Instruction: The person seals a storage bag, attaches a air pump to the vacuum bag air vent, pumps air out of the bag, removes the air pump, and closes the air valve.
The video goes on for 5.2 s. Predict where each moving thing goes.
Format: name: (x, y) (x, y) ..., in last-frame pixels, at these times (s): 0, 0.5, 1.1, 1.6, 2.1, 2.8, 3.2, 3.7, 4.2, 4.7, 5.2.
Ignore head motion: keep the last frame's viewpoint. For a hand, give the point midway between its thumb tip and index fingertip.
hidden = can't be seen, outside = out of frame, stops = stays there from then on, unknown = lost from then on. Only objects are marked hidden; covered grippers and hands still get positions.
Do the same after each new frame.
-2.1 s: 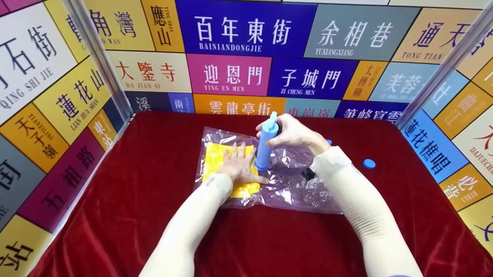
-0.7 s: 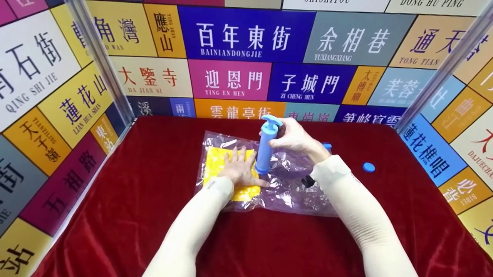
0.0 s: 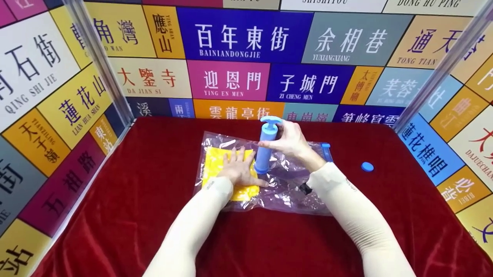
light blue hand air pump: (266, 147) (265, 146) (266, 145) (266, 146) (265, 146) (265, 146) (266, 146) (266, 144) (265, 143) (264, 142) (274, 138)
right hand: (266, 130) (266, 137) (267, 130) (267, 133) (269, 133) (267, 133) (267, 138) (267, 140) (267, 136) (266, 135) (275, 132)

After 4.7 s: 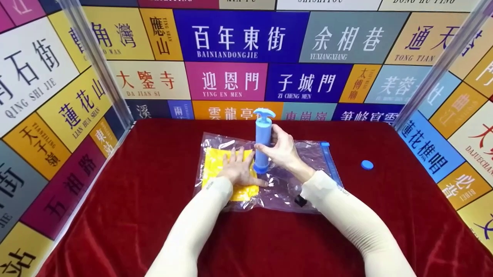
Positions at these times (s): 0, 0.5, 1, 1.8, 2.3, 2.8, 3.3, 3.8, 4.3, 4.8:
light blue hand air pump: (263, 142) (272, 137) (282, 136) (300, 133) (314, 134) (324, 134) (336, 132) (348, 133) stops
right hand: (264, 135) (273, 131) (282, 129) (302, 127) (316, 127) (325, 127) (337, 125) (350, 126) stops

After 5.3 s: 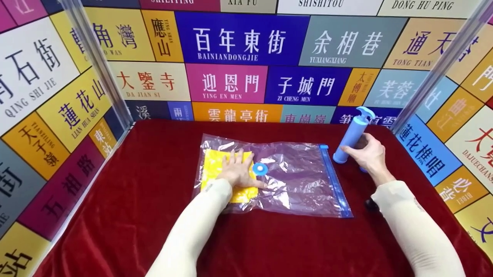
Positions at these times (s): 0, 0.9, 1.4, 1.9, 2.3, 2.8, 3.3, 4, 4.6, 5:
round blue valve cap: (363, 168) (364, 167) (365, 166) (366, 166) (363, 167) (355, 167) (347, 169) (332, 167) (316, 164) (304, 165)
right hand: (352, 138) (365, 157) (370, 164) (370, 164) (367, 164) (357, 166) (349, 168) (335, 167) (318, 163) (307, 162)

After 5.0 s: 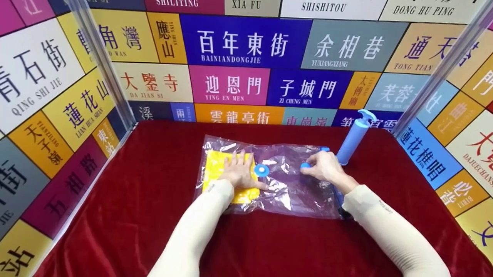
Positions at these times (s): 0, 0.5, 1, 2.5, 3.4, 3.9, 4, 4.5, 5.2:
round blue valve cap: (306, 166) (294, 166) (282, 168) (261, 168) stops
right hand: (308, 164) (296, 164) (285, 165) (264, 165) (268, 169) (269, 171) (268, 170) (265, 169) (264, 166)

